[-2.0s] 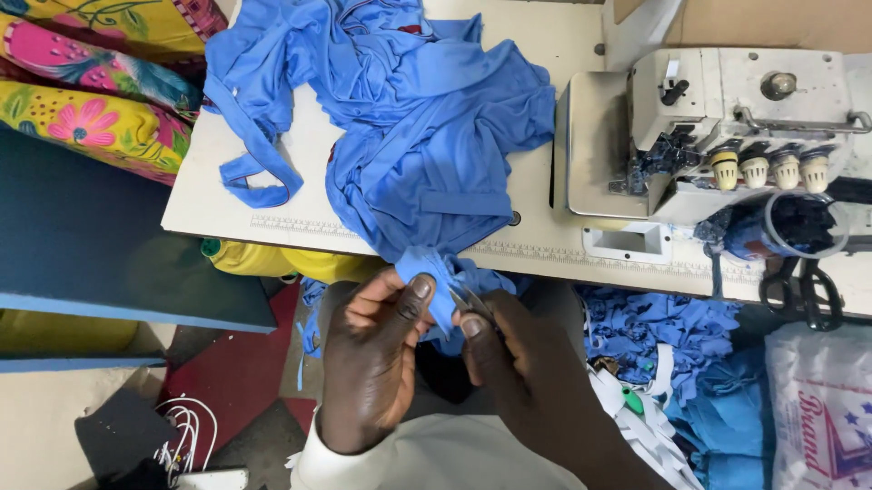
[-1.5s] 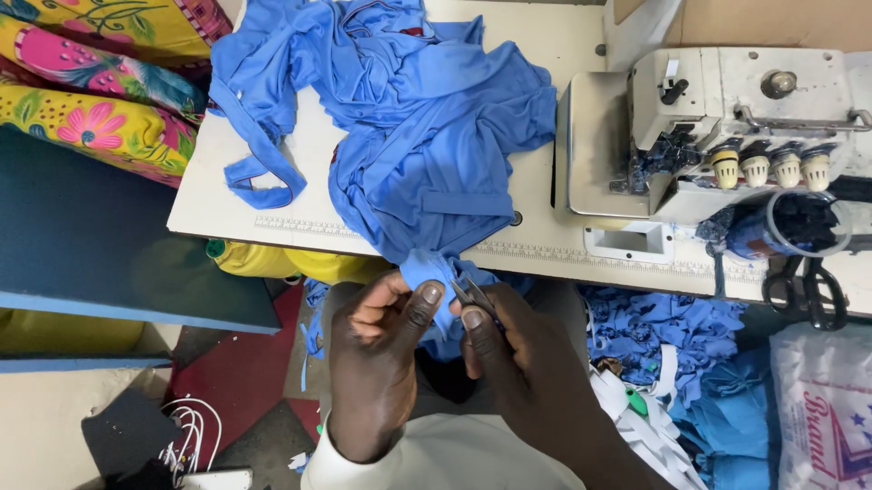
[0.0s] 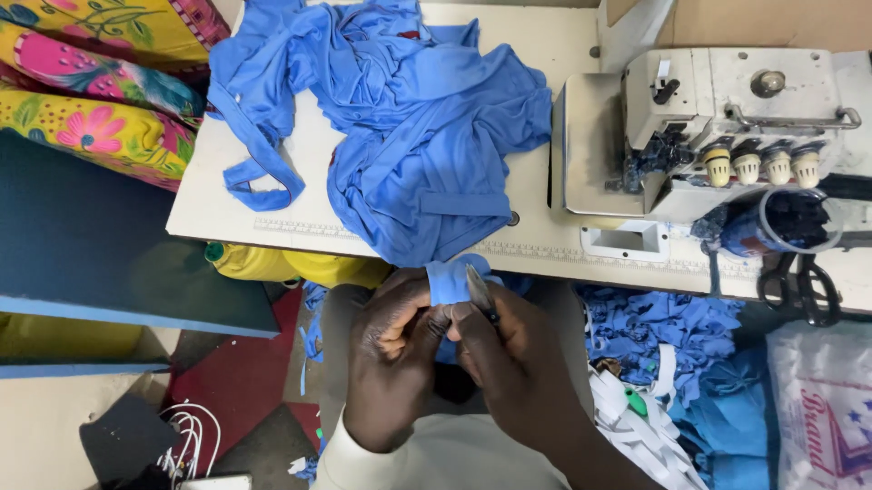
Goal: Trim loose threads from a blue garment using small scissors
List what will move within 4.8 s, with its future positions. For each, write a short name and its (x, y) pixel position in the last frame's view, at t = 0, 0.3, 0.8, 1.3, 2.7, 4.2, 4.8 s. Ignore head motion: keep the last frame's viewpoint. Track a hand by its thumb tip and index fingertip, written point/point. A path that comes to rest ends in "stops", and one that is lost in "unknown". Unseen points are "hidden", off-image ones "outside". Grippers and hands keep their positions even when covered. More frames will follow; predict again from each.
small thread snips with dark blue handle: (480, 293) (464, 284) (472, 294) (473, 294) (476, 311) (475, 323) (489, 322)
blue garment: (451, 286) (437, 304) (440, 292) (443, 294) (448, 293) (465, 296) (455, 292)
left hand: (452, 298)/(469, 303) (428, 284)/(446, 274) (436, 284)/(447, 288) (439, 287)/(450, 302) (441, 286)/(452, 291) (449, 281)/(465, 287) (446, 288)/(457, 278)
right hand: (462, 310)/(463, 342) (456, 301)/(433, 315) (468, 313)/(447, 315) (470, 312)/(449, 322) (490, 294)/(458, 328) (468, 293)/(474, 351) (503, 300)/(480, 350)

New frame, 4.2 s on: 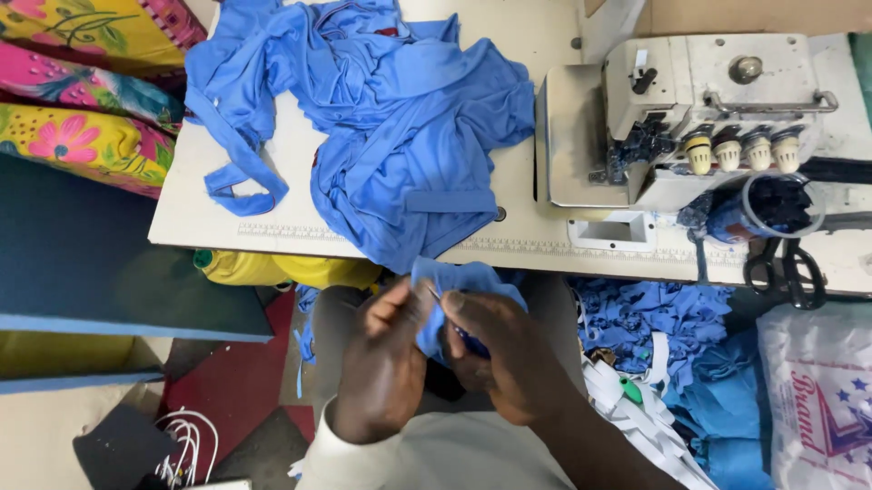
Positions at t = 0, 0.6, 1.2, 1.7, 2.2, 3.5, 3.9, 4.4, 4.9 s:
small thread snips with dark blue handle: (456, 324) (468, 323) (473, 317) (475, 323) (468, 326) (480, 330) (471, 333) stops
blue garment: (446, 297) (433, 294) (434, 294) (432, 290) (435, 306) (430, 298) (435, 313) (432, 300) (432, 305)
left hand: (428, 283)/(445, 288) (424, 290)/(436, 279) (438, 292)/(455, 330) (436, 304)/(452, 299) (423, 295)/(434, 274) (436, 322)/(454, 310) (415, 281)/(436, 269) (423, 291)/(435, 294) (436, 298)/(451, 300)
right hand: (447, 294)/(457, 352) (481, 300)/(461, 352) (481, 290)/(460, 347) (466, 295)/(474, 350) (464, 296)/(461, 346) (471, 300)/(478, 356) (462, 308)/(462, 356) (486, 302)/(452, 358) (483, 295)/(454, 353)

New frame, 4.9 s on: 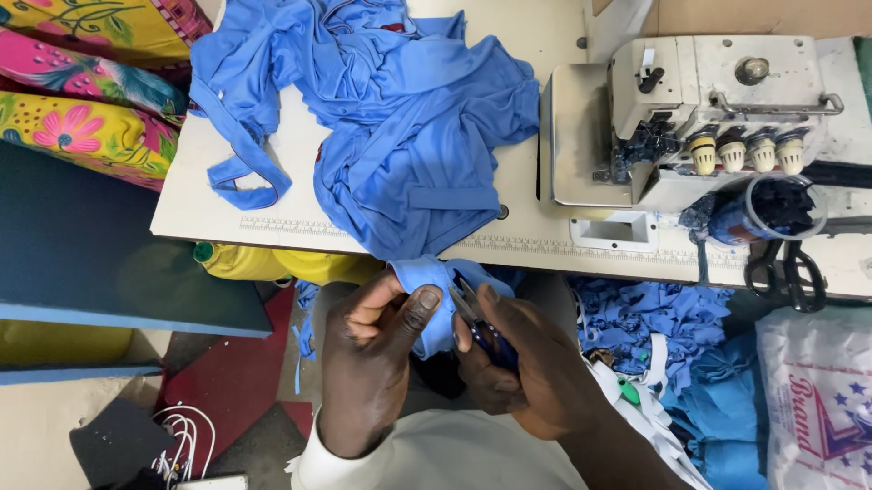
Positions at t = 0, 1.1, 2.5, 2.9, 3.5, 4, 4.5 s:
left hand: (441, 290)/(456, 292) (438, 301)/(447, 306) (454, 302)/(469, 320) (406, 272)/(411, 278) (430, 283)/(440, 282) (429, 281)/(441, 287) (446, 289)/(463, 303)
right hand: (488, 288)/(458, 346) (477, 298)/(465, 364) (471, 283)/(470, 341) (483, 296)/(469, 351) (493, 290)/(462, 359) (486, 289)/(463, 361) (478, 290)/(472, 363)

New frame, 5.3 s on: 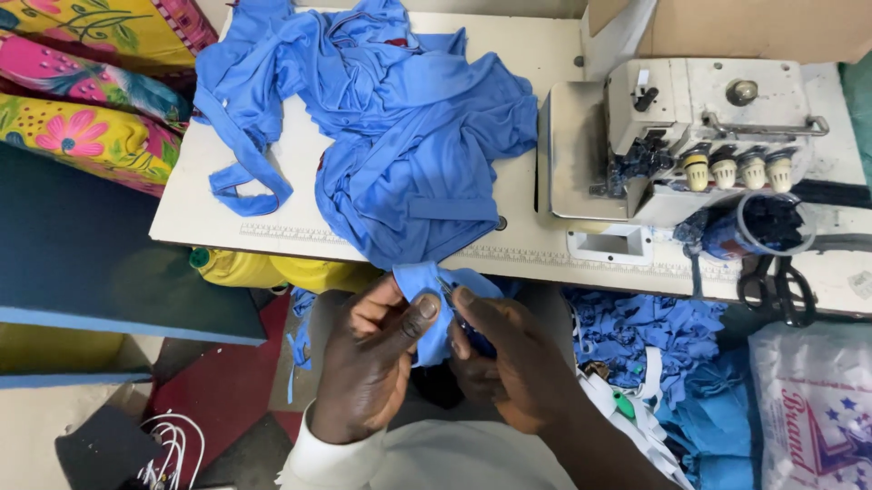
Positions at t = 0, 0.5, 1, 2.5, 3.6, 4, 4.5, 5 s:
blue garment: (435, 302) (437, 314) (436, 313) (440, 306) (434, 309) (438, 310) (439, 297) (436, 321)
left hand: (438, 302)/(452, 292) (429, 293)/(440, 283) (432, 297)/(443, 289) (439, 313)/(453, 291) (431, 291)/(430, 294) (444, 294)/(456, 308) (453, 306)/(457, 310) (404, 285)/(444, 289)
right hand: (460, 289)/(467, 354) (489, 303)/(457, 369) (492, 300)/(459, 370) (454, 301)/(466, 358) (481, 301)/(451, 363) (480, 295)/(457, 358) (472, 291)/(479, 359) (440, 317)/(474, 357)

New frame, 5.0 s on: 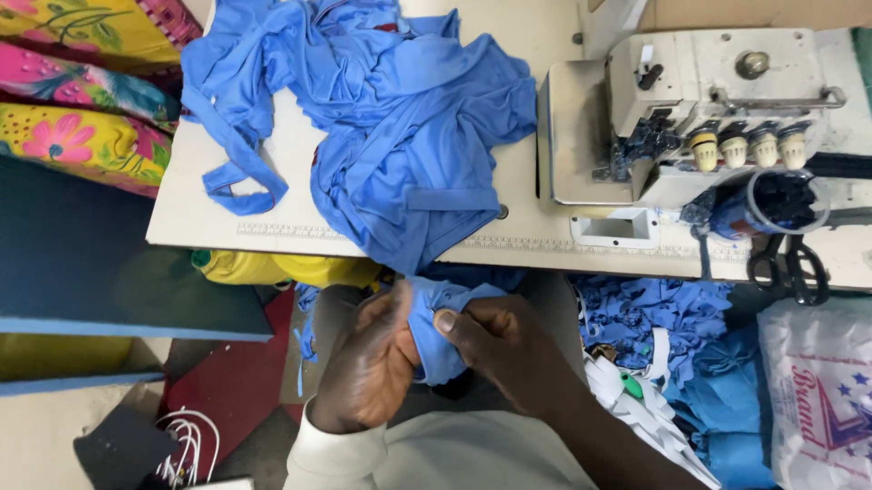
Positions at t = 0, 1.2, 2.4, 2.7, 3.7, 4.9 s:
small thread snips with dark blue handle: (456, 329) (475, 334) (441, 319) (463, 325) (481, 338) hidden
left hand: (402, 285)/(444, 287) (439, 307)/(444, 295) (417, 300)/(426, 303) (429, 302)/(436, 285) (448, 309)/(450, 315) (418, 292)/(432, 286)
right hand: (440, 315)/(477, 355) (485, 300)/(465, 371) (442, 322)/(478, 360) (476, 320)/(461, 370) (481, 297)/(469, 367) (429, 370)/(478, 390)

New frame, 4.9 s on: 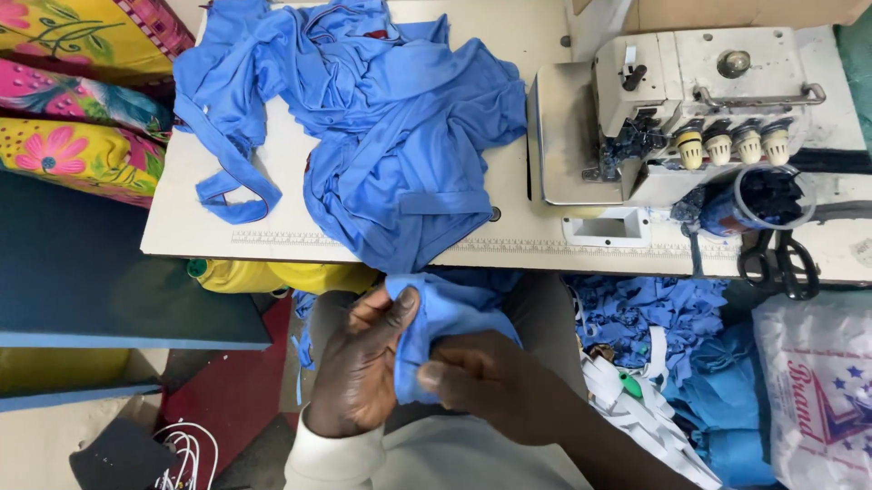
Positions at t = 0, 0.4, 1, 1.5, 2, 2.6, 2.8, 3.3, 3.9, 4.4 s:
small thread snips with dark blue handle: hidden (470, 343) (466, 350) (476, 343) (478, 340) (432, 335) (477, 333) (469, 339) (482, 332) (467, 340)
blue garment: (439, 323) (431, 315) (426, 330) (435, 318) (434, 311) (433, 326) (435, 323) (429, 319) (431, 306) (423, 305)
left hand: (412, 295)/(425, 288) (420, 302)/(423, 289) (424, 304)/(428, 300) (446, 316)/(458, 321) (453, 317)/(457, 327) (426, 295)/(436, 280) (416, 295)/(422, 283) (425, 300)/(433, 288) (445, 311)/(456, 314) (440, 317)/(451, 326)
right hand: (422, 372)/(471, 390) (486, 311)/(463, 377) (477, 317)/(459, 383) (476, 300)/(463, 372) (467, 301)/(483, 372) (435, 336)/(465, 369) (481, 308)/(472, 363) (481, 309)/(463, 373) (481, 295)/(474, 367) (457, 303)/(468, 366)

